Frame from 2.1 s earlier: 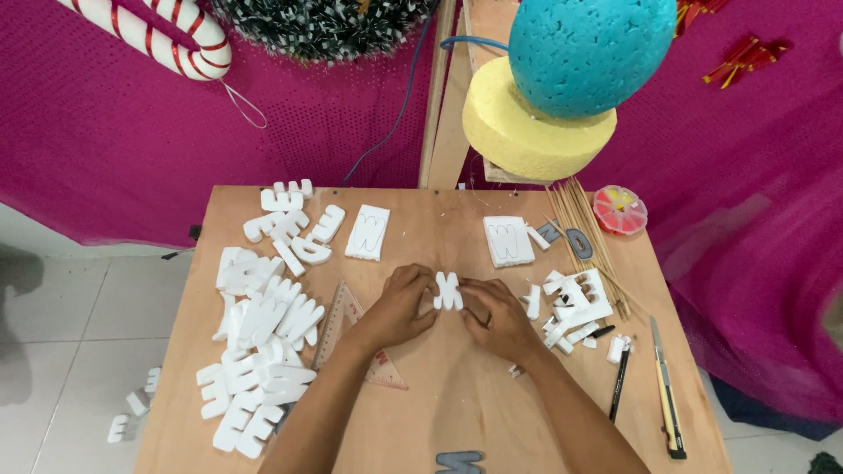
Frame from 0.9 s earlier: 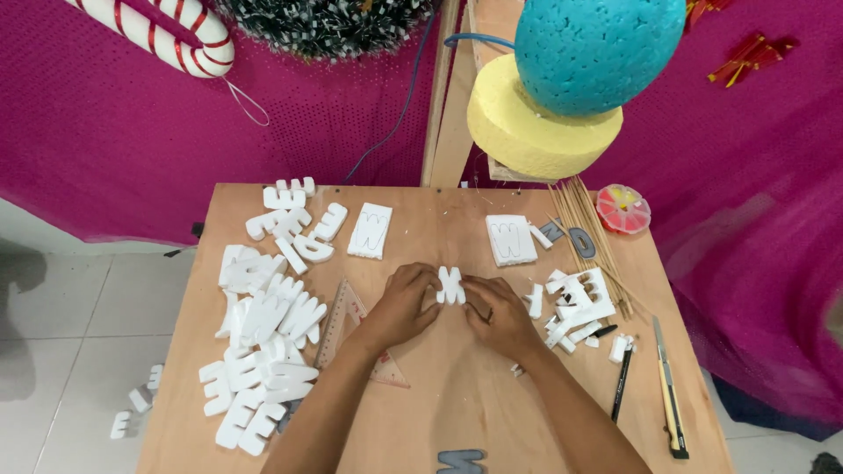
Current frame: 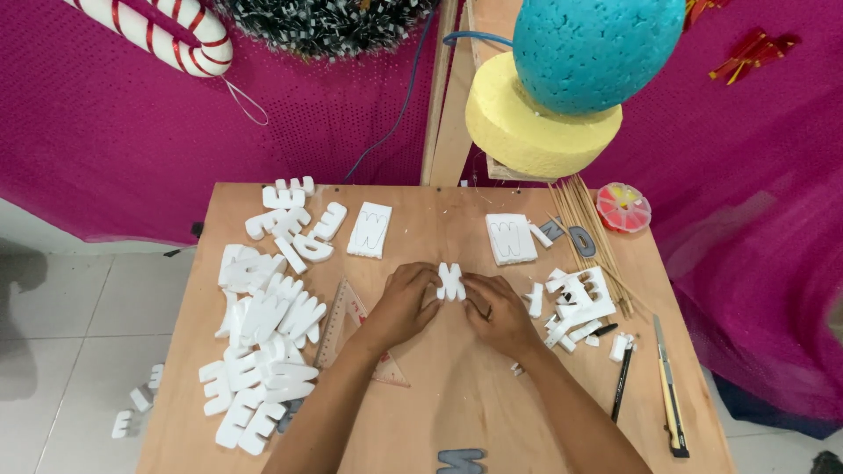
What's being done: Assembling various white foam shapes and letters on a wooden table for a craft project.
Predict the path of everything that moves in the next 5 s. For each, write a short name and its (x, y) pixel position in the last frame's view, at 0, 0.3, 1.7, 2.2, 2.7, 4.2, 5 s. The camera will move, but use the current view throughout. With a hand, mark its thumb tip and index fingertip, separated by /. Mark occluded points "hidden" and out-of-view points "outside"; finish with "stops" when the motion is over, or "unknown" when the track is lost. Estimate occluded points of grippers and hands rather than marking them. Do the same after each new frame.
white foam letter M: (450, 282) (451, 281) (451, 280) (452, 280) (452, 281) (453, 286) (449, 333)
left hand: (435, 307)/(440, 289) (435, 306)/(441, 288) (436, 303)/(442, 285) (437, 304)/(444, 286) (438, 304)/(444, 289) (440, 310)/(444, 294) (441, 302)/(426, 310)
right hand: (467, 303)/(460, 279) (467, 303)/(461, 279) (467, 301)/(462, 276) (467, 302)/(462, 278) (467, 303)/(462, 280) (468, 309)/(464, 284) (468, 354)/(464, 330)

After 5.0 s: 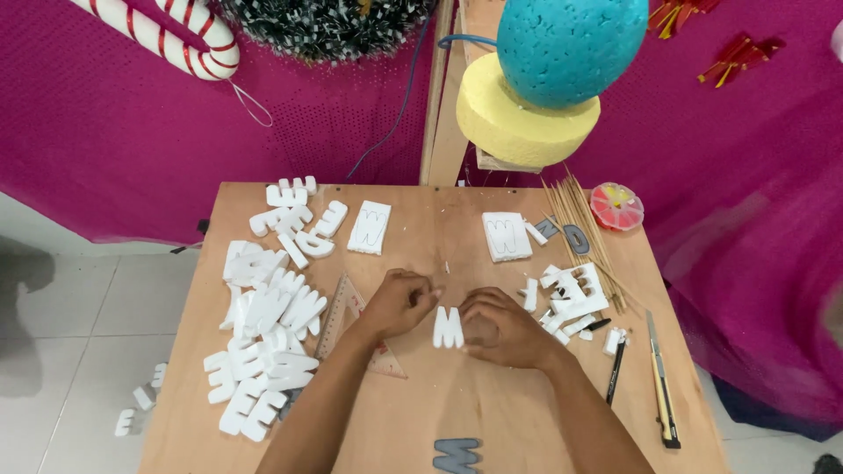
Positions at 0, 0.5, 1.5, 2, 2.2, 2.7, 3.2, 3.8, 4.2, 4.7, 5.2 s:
white foam letter M: (448, 328) (447, 324) (447, 324) (447, 324) (447, 324) (447, 324) (447, 324) (447, 324) (447, 324) (452, 332) (465, 335)
left hand: (440, 297)/(425, 306) (419, 294)/(413, 244) (417, 286)/(417, 242) (418, 285)/(419, 244) (418, 286)/(420, 245) (418, 286)/(422, 248) (417, 286)/(423, 250) (417, 288)/(423, 252) (416, 288)/(425, 268) (450, 371)/(448, 309) (460, 367)/(465, 323)
right hand: (466, 348)/(461, 324) (465, 300)/(467, 276) (454, 283)/(447, 239) (453, 281)/(447, 241) (456, 280)/(447, 242) (459, 280)/(450, 243) (459, 278)/(449, 247) (470, 277)/(459, 247) (544, 285)/(538, 272) (591, 346)/(585, 331) (487, 338)/(475, 320)

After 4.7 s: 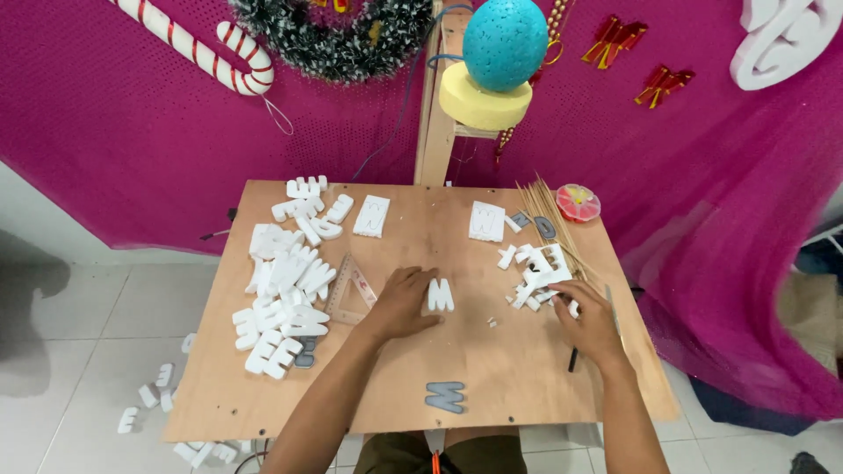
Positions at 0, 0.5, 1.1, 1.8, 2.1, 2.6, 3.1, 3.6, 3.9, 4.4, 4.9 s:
white foam letter M: (440, 295) (450, 292) (452, 277) (458, 273) (457, 273) (436, 273) (343, 243) hidden hidden hidden hidden
white foam offcut with letter cutouts: (547, 266) (547, 266) (547, 266) (547, 266) (547, 266) (547, 266) (547, 266) (547, 266) (548, 258) (527, 258) (533, 261)
left hand: (438, 321)/(436, 272) (446, 313)/(449, 271) (450, 297)/(439, 272) (449, 316)/(449, 303) (442, 295)/(439, 288) (427, 284)/(426, 270) (340, 254)/(331, 230) (368, 263)/(370, 241) (413, 285)/(417, 276) (417, 289)/(416, 284) (421, 280)/(419, 278)
right hand: (554, 301)/(548, 288) (467, 289)/(458, 278) (461, 274)/(457, 268) (472, 269)/(469, 260) (473, 270)/(471, 259) (464, 276)/(464, 259) (457, 290)/(453, 274) (461, 286)/(456, 274) (532, 249)/(539, 234) (519, 259)/(523, 241) (525, 262)/(527, 247)

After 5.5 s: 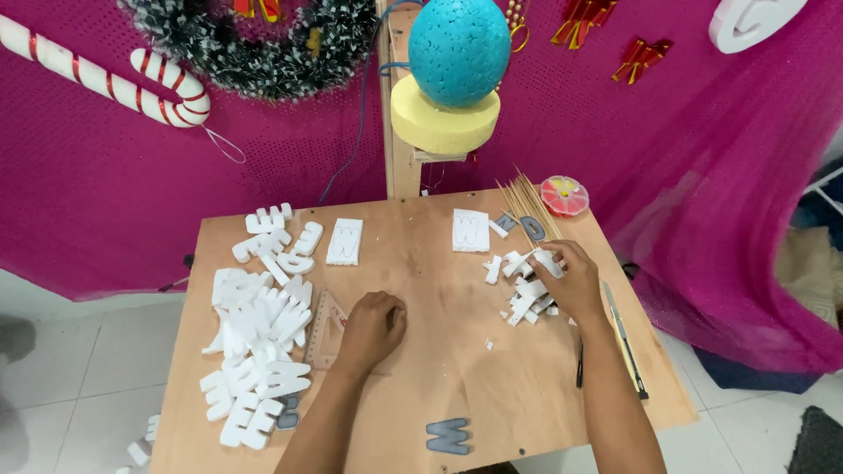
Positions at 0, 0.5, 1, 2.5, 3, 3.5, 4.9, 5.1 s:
white foam block with traced letter: (345, 241) (345, 241) (346, 239) (400, 252) stops
left hand: (401, 314)/(403, 311) (395, 313)/(398, 304) (357, 269)/(343, 248) (410, 279)/(386, 249) (411, 281)/(390, 251) stops
right hand: (535, 264)/(541, 248) (469, 285)/(468, 279) (434, 344)/(456, 339) (447, 275)/(432, 254) (442, 285)/(433, 255) stops

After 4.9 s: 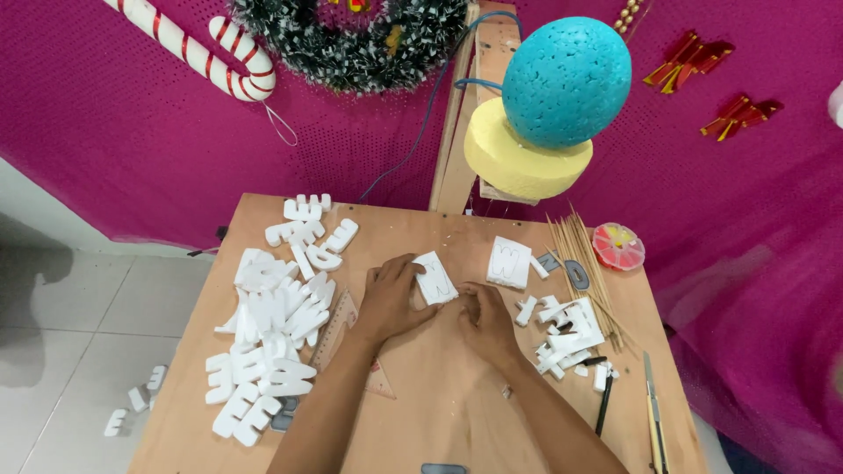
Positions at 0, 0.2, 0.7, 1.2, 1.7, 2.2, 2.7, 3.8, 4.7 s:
white foam block with traced letter: (435, 278) (434, 278) (435, 280) (435, 283) (436, 284) (437, 286) (437, 289) (438, 294) (439, 298)
right hand: (462, 315)/(463, 287) (463, 315)/(462, 287) (465, 314)/(463, 290) (465, 311)/(461, 309) (466, 314)/(462, 313) (467, 315)/(463, 312) (468, 316)/(466, 298) (470, 316)/(466, 295) (469, 315)/(464, 303)

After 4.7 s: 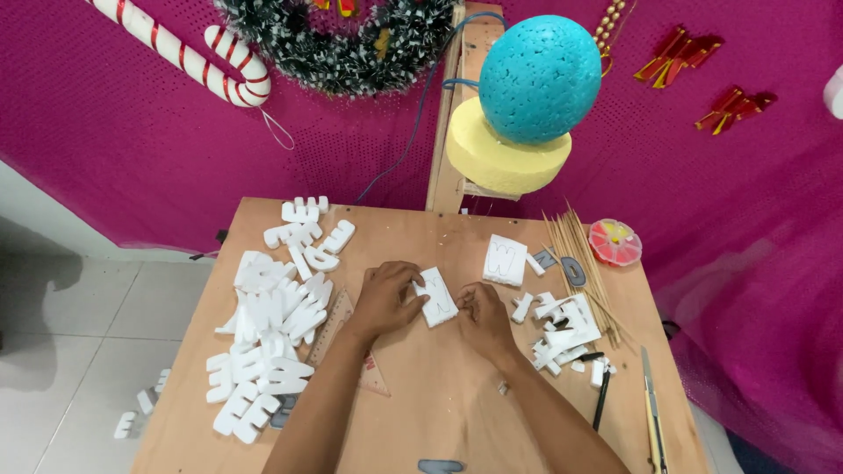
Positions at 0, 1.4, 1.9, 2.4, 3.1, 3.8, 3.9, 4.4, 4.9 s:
left hand: (422, 302)/(421, 288) (427, 309)/(421, 295) (427, 312)/(422, 296) (427, 314)/(424, 297) (429, 315)/(425, 299) (430, 318)/(426, 300) (429, 317)/(426, 301) (424, 313)/(426, 299) (415, 315)/(424, 292)
right hand: (466, 313)/(461, 300) (464, 310)/(462, 302) (466, 310)/(463, 303) (450, 310)/(460, 291) (445, 316)/(458, 299) stops

